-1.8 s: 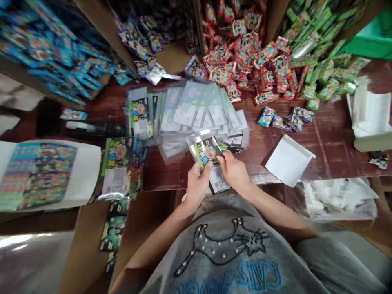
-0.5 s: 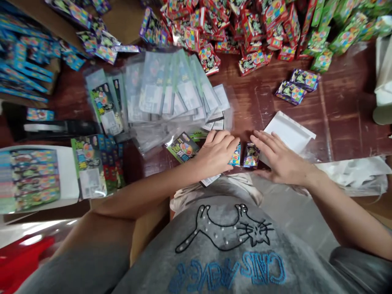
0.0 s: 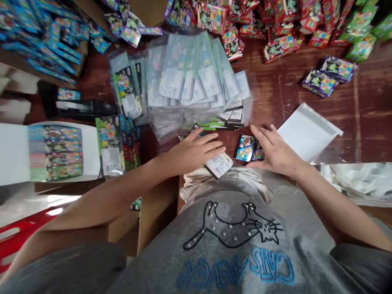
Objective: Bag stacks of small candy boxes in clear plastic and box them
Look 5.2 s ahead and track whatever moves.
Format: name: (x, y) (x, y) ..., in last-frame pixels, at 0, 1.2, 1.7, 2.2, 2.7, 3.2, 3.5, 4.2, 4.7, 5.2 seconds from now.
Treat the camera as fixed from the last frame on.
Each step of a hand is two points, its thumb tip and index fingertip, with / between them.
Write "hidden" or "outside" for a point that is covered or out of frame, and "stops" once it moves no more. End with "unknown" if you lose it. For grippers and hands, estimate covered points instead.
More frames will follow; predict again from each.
clear plastic bag with green and black card: (207, 153) (205, 148) (208, 145) (206, 147) (206, 149) (206, 149) (206, 149) (203, 147) (204, 152) (206, 149)
purple candy box: (258, 150) (232, 146) (234, 143) (232, 146) (237, 140) (237, 140) hidden hidden hidden hidden
red candy box: hidden hidden hidden hidden hidden (283, 72) (259, 141) (253, 142) (236, 150) (231, 146)
green candy box: (361, 47) (361, 47) (361, 47) (361, 47) (365, 58) (371, 73) (280, 139) (268, 145) (250, 149) (240, 146)
left hand: (204, 160)/(225, 152) (210, 162)/(209, 136) (207, 159)/(208, 134) (208, 160)/(210, 134) (232, 101)/(231, 83) (262, 76)/(272, 75) (250, 146)/(257, 144) (242, 163)/(255, 122) (218, 165)/(219, 138) (217, 162)/(218, 134)
right hand: (247, 166)/(251, 126) (232, 157)/(234, 134) (237, 153)/(231, 140) (235, 156)/(228, 141) (342, 21)/(371, 13) (355, 90)/(386, 47) (278, 147)/(286, 129) (255, 157)/(260, 120) (242, 161)/(230, 134) (247, 158)/(236, 135)

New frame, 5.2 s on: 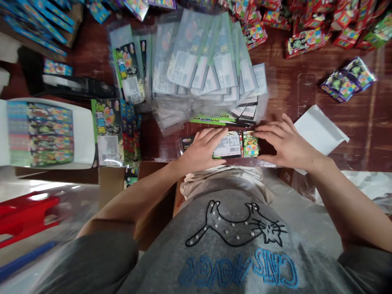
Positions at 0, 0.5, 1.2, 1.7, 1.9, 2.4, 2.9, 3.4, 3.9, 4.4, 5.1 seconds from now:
clear plastic bag with green and black card: (211, 145) (216, 143) (221, 139) (243, 147) (239, 156) (238, 160) (243, 166) (253, 169) (266, 171) (268, 170) (254, 173)
green candy box: (251, 145) (252, 139) (263, 130) (252, 118) hidden hidden hidden hidden hidden hidden hidden
white sticker sheet: (318, 136) (318, 136) (318, 136) (318, 136) (318, 136) (318, 136) (318, 136) (318, 136) (310, 138) (326, 138) (322, 144)
left hand: (223, 160)/(228, 130) (228, 156)/(234, 127) (231, 150)/(234, 116) (250, 140)/(235, 108) (243, 144)/(235, 123) (234, 134)/(239, 133) (250, 142)/(247, 140) (268, 151)/(261, 147) (294, 155)/(295, 154) (294, 152)/(295, 150) (273, 158)/(271, 148)
right hand: (256, 158)/(248, 134) (261, 151)/(253, 121) (270, 147)/(267, 115) (264, 132)/(262, 113) (258, 136)/(253, 131) (256, 143)/(257, 135) (261, 148)/(260, 145) (286, 156)/(278, 158) (321, 125)/(325, 116) (370, 134)/(367, 126) (281, 151)/(287, 127)

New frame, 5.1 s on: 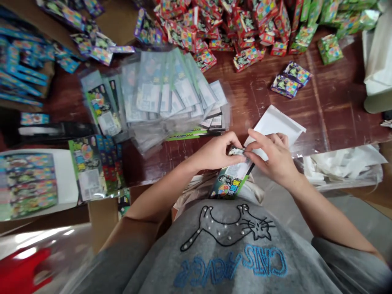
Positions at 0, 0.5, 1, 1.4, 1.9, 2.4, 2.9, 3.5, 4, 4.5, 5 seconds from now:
clear plastic bag with green and black card: (232, 176) (206, 139) (213, 171) (213, 178) (214, 181) (215, 181) (216, 183) (111, 153) (78, 173) stops
clear plastic bag with green and black card: hidden hidden hidden hidden hidden hidden hidden hidden (143, 134) (176, 121) (193, 165)
left hand: (242, 158)/(239, 150) (182, 162)/(169, 147) (207, 165)/(196, 144) (202, 160)/(200, 157) (206, 157)/(205, 154) (210, 167)/(209, 165) (212, 165)/(212, 164) (137, 168)/(83, 150) (116, 147)/(137, 142) (153, 96)/(182, 106) (202, 157)/(206, 142)
right hand: (247, 151)/(244, 130) (233, 145)/(246, 121) (221, 159)/(234, 129) (225, 159)/(231, 135) (216, 159)/(229, 119) (227, 165)/(229, 126) (216, 162)/(216, 154) (113, 136)/(116, 119) (171, 121)/(166, 116) (215, 138)/(217, 140) (205, 143)/(203, 131)

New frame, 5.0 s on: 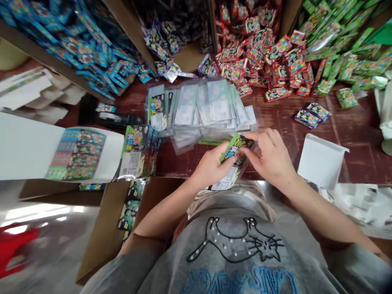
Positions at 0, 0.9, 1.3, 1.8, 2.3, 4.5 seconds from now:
clear plastic bag with green and black card: (229, 162) (223, 159) (208, 150) (197, 150) stops
green candy box: (347, 98) (347, 98) hidden hidden hidden (348, 112)
left hand: (236, 157)/(240, 147) (216, 149)/(216, 153) (198, 145)/(197, 148) (117, 83)/(107, 73) (97, 46)/(95, 45) (283, 134)/(290, 137)
right hand: (243, 145)/(242, 136) (230, 150)/(231, 151) (212, 158)/(218, 167) (211, 114)/(215, 104) (163, 81)/(168, 62) (337, 118)/(349, 106)

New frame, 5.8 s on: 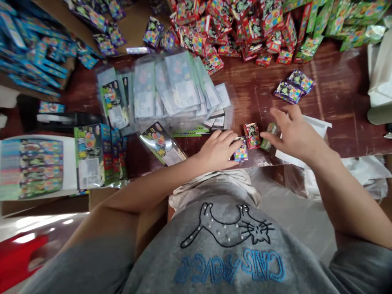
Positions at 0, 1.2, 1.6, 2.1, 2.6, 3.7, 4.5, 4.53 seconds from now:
clear plastic bag with green and black card: (163, 145) (172, 161) (171, 163) (173, 164) (177, 163) (185, 156) stops
blue candy box: hidden (206, 148) (209, 161) (207, 159) hidden hidden hidden hidden
purple candy box: (241, 150) (218, 150) (220, 160) (216, 158) (213, 158) (213, 152) hidden hidden
red candy box: (252, 136) (252, 136) (252, 136) (252, 136) (252, 136) (252, 136) (227, 151) (226, 150)
left hand: (237, 163)/(242, 143) (197, 172)/(187, 143) (200, 174)/(193, 145) (197, 174)/(196, 148) (202, 173)/(201, 148) (207, 169)/(202, 140) (211, 167)/(207, 139) (210, 166)/(207, 139)
right hand: (258, 139)/(264, 111) (210, 162)/(205, 139) (211, 174)/(206, 156) (209, 170)/(201, 153) (217, 162)/(205, 149) (214, 172)/(210, 145) (225, 160)/(216, 144) (225, 159)/(217, 144)

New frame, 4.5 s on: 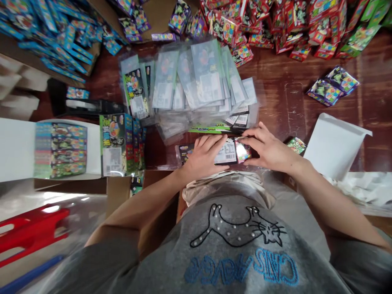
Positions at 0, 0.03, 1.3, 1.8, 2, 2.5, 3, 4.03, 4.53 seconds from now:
clear plastic bag with green and black card: (208, 152) (207, 152) (209, 153) (219, 153) (221, 152) (235, 142) (238, 161) (254, 169) (254, 176)
green candy box: (296, 146) (296, 146) (289, 150) (264, 144) (260, 148) (257, 126) hidden hidden hidden
left hand: (227, 166)/(227, 137) (227, 165)/(226, 137) (226, 164)/(237, 144) (237, 166)/(241, 130) (238, 167)/(243, 128) (254, 156)/(243, 114) (239, 146)/(230, 127) (251, 142)/(249, 142) (259, 149)/(252, 149)
right hand: (244, 161)/(237, 144) (244, 160)/(238, 143) (271, 160)/(286, 132) (260, 164)/(262, 141) (264, 168)/(266, 147) (262, 151)/(260, 122) (255, 147)/(259, 134) (272, 153)/(274, 148) (271, 154)/(271, 154)

